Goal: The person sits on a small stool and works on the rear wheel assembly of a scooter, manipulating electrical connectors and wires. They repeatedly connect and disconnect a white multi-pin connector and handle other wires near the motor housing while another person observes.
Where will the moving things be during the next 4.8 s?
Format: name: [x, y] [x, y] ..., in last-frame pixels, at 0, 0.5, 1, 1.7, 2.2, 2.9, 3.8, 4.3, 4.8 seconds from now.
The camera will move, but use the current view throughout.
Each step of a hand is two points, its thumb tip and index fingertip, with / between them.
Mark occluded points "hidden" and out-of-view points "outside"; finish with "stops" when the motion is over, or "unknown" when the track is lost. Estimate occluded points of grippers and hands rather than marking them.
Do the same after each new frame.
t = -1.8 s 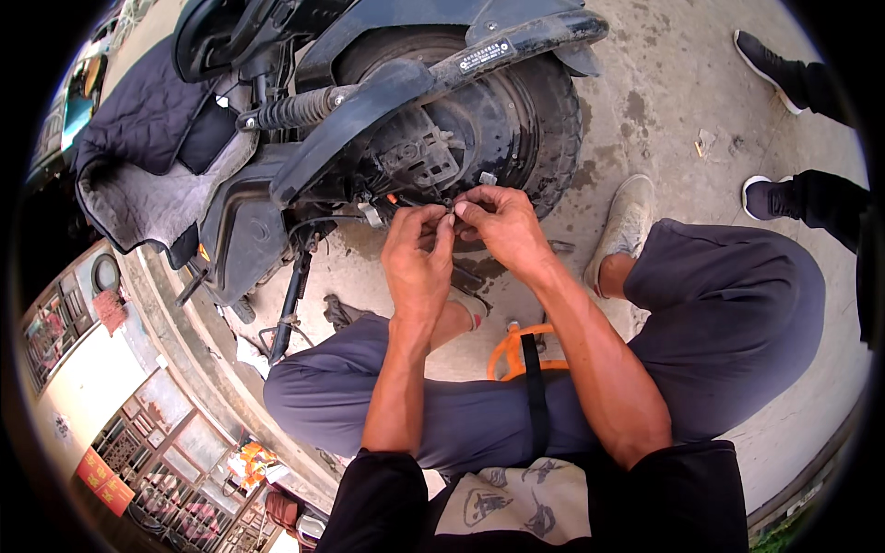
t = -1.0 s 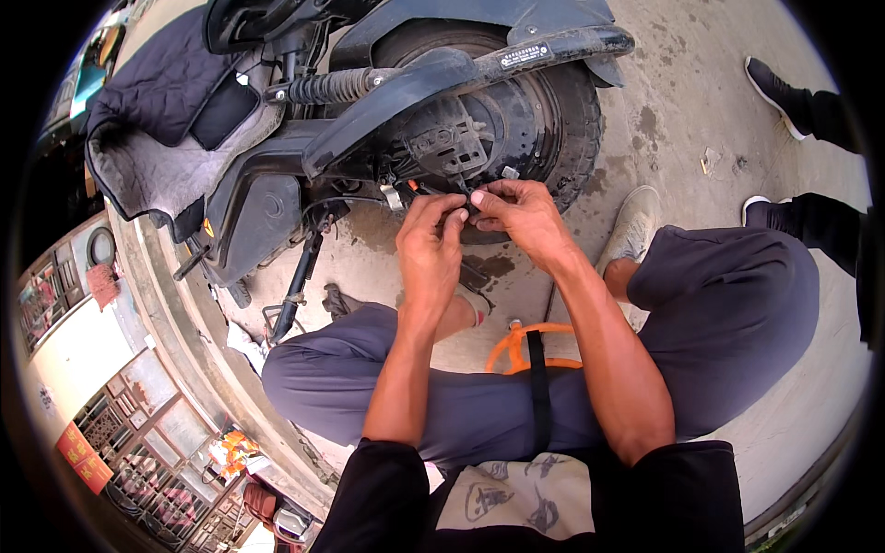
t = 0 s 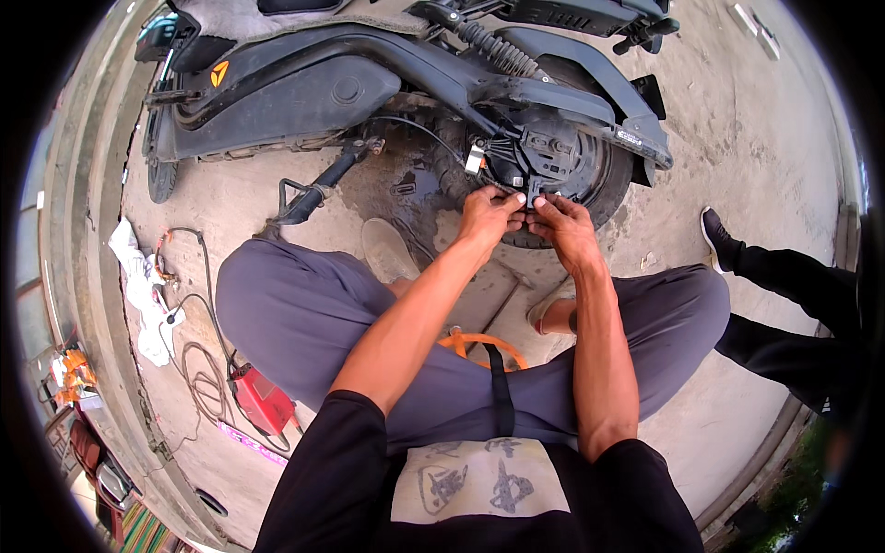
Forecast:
black brake cable with spring and silver clip: [474, 160] [484, 163] [486, 166] [488, 168] [480, 166] [471, 167] [443, 164] stops
dark metal brake lever arm: [534, 191] [541, 192] [545, 196] [546, 199] [542, 198] [532, 199] [498, 199] [491, 199] [489, 199]
left hand: [521, 197]/[519, 200] [515, 194]/[516, 195] [518, 195]/[520, 194] [514, 201]/[515, 196] [509, 198]/[510, 191] [507, 194]/[506, 187] [469, 199]/[464, 188] [474, 199]/[466, 187] [470, 199]/[465, 194]
right hand: [538, 198]/[531, 201] [546, 202]/[540, 204] [551, 205]/[547, 205] [552, 207]/[548, 208] [548, 206]/[542, 208] [537, 209]/[531, 208] [507, 216]/[509, 214] [500, 216]/[500, 216] [495, 215]/[496, 214]

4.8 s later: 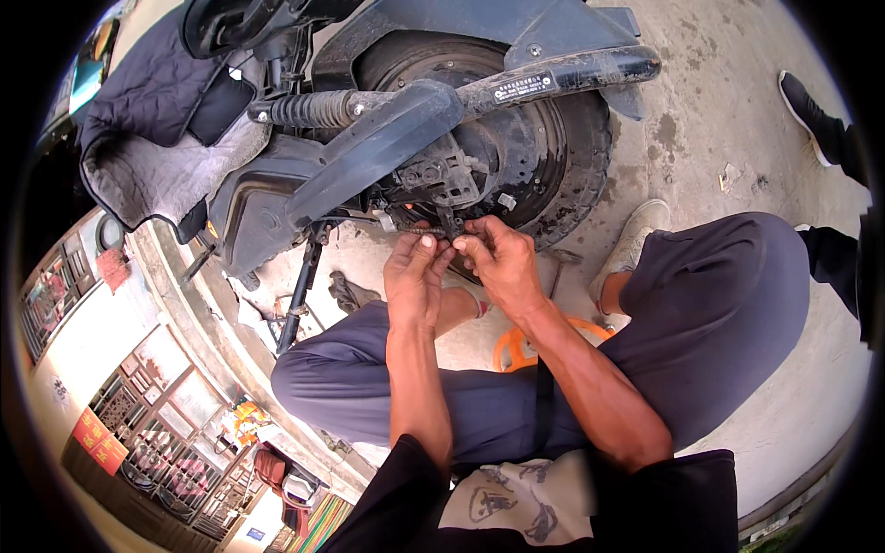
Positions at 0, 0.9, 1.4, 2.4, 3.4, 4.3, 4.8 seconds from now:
black brake cable with spring and silver clip: [386, 221] [397, 216] [397, 211] [395, 211] [400, 206] stops
dark metal brake lever arm: [449, 223] [461, 217] stops
left hand: [427, 236]/[427, 226] [369, 219]/[381, 216] [398, 222]/[375, 215] [477, 230]/[374, 202] [480, 226]/[380, 200] stops
right hand: [461, 239]/[467, 232] [468, 238]/[470, 230] [467, 228]/[470, 225] [471, 226]/[482, 216] [489, 223]/[496, 215] [553, 189]/[560, 179] [485, 224]/[491, 209]

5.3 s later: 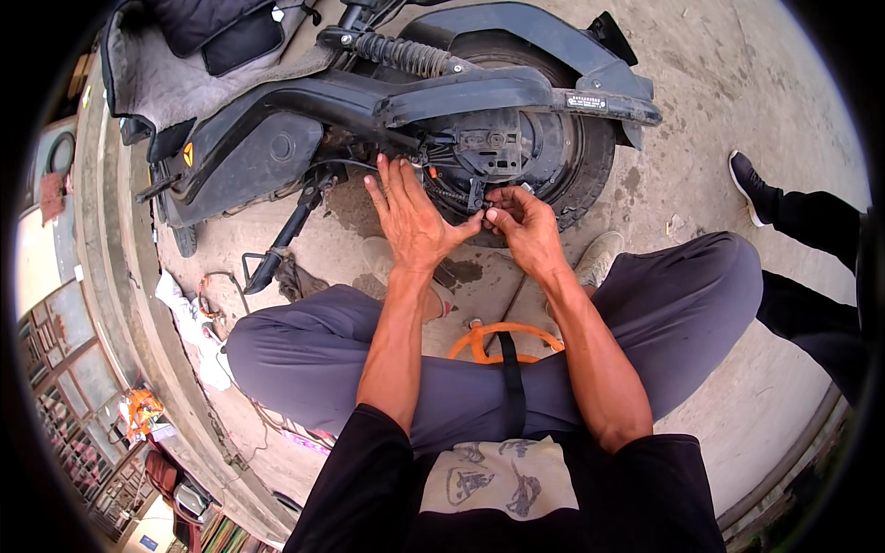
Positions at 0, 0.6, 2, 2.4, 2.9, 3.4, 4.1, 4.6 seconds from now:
right hand: [491, 209]/[488, 200] [491, 206]/[497, 204] [491, 202]/[496, 208] [491, 200]/[500, 211] [492, 194]/[497, 209] [492, 201]/[496, 213] stops

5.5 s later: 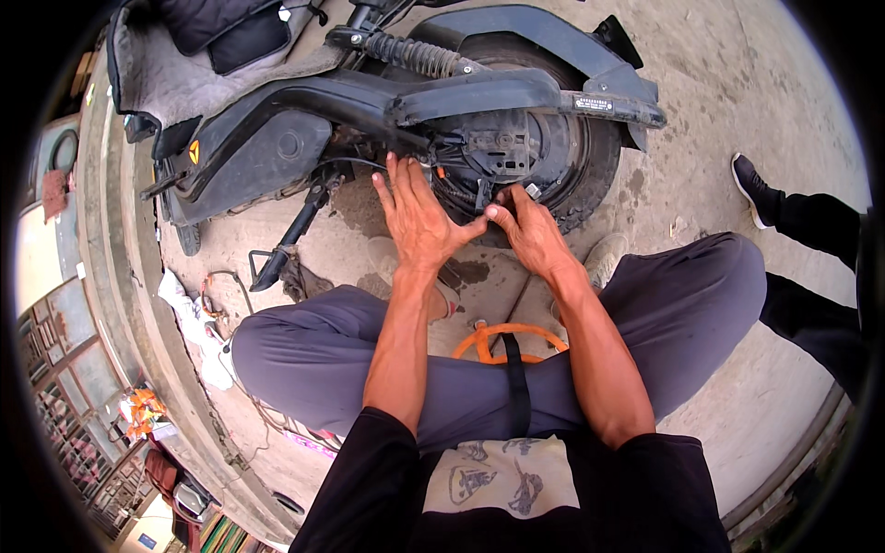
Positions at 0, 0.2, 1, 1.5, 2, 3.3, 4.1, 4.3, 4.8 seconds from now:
right hand: [497, 196]/[503, 213] [494, 198]/[501, 212] [493, 201]/[503, 205] [505, 195]/[513, 210] [504, 191]/[509, 219] [595, 193]/[592, 198] [565, 203]/[558, 201] [566, 204]/[562, 204] [576, 193]/[573, 198]

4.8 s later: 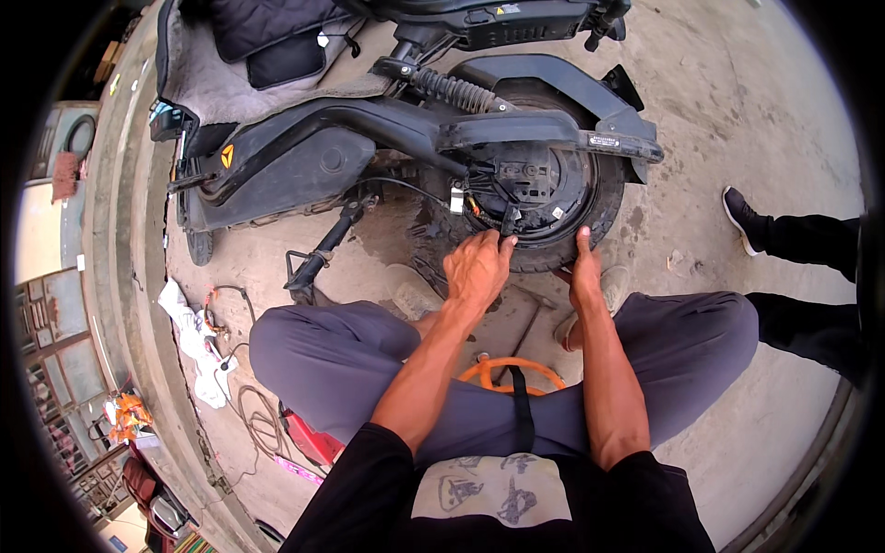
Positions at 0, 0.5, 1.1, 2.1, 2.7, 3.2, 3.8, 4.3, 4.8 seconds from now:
left hand: [513, 242]/[491, 248] [507, 250]/[487, 244] [504, 239]/[459, 212] [505, 240]/[463, 221] [501, 242]/[464, 224] [507, 238]/[465, 224] [474, 235]/[436, 228] [421, 181]/[430, 193] [451, 229]/[453, 223]
right hand: [582, 227]/[578, 233] [520, 231]/[524, 233] [515, 231]/[522, 241] [514, 227]/[517, 246] [516, 227]/[519, 241] [517, 238]/[520, 232] [560, 222]/[562, 236] [593, 225]/[596, 239] [586, 213]/[592, 217]

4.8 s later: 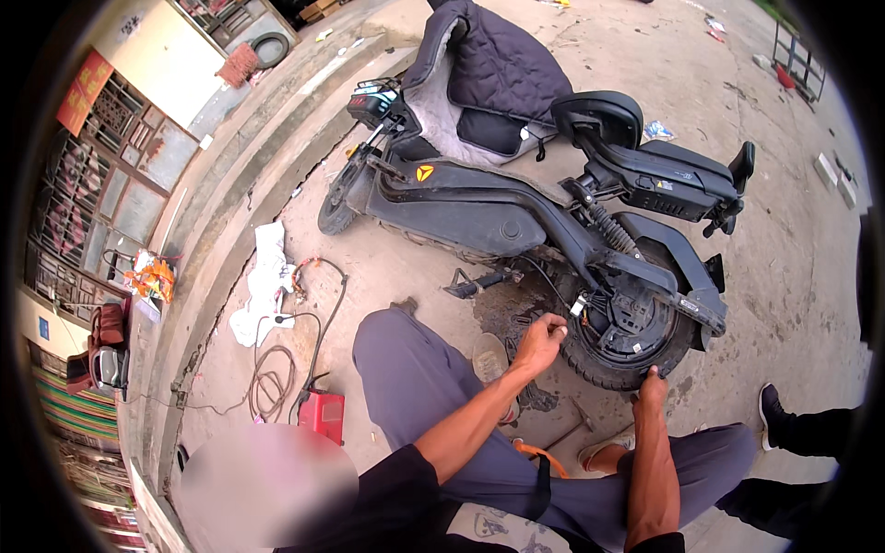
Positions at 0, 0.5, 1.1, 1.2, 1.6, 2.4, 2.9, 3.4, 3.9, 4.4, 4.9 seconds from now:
left hand: [561, 322]/[564, 319] [380, 406]/[379, 399] [419, 433]/[422, 429] [395, 407]/[397, 401] [402, 179]/[385, 139] [498, 72]/[469, 23] [516, 412]/[514, 388] [491, 443]/[502, 417] [481, 468]/[486, 439] [493, 469]/[494, 440] [498, 462]/[497, 433]
right hand: [654, 361]/[655, 369] [651, 359]/[653, 356] [659, 369]/[659, 382] [654, 369]/[658, 385] [657, 368]/[661, 379] [635, 357]/[645, 373] [649, 363]/[653, 370] [658, 365]/[663, 372] [659, 364]/[665, 373] unknown

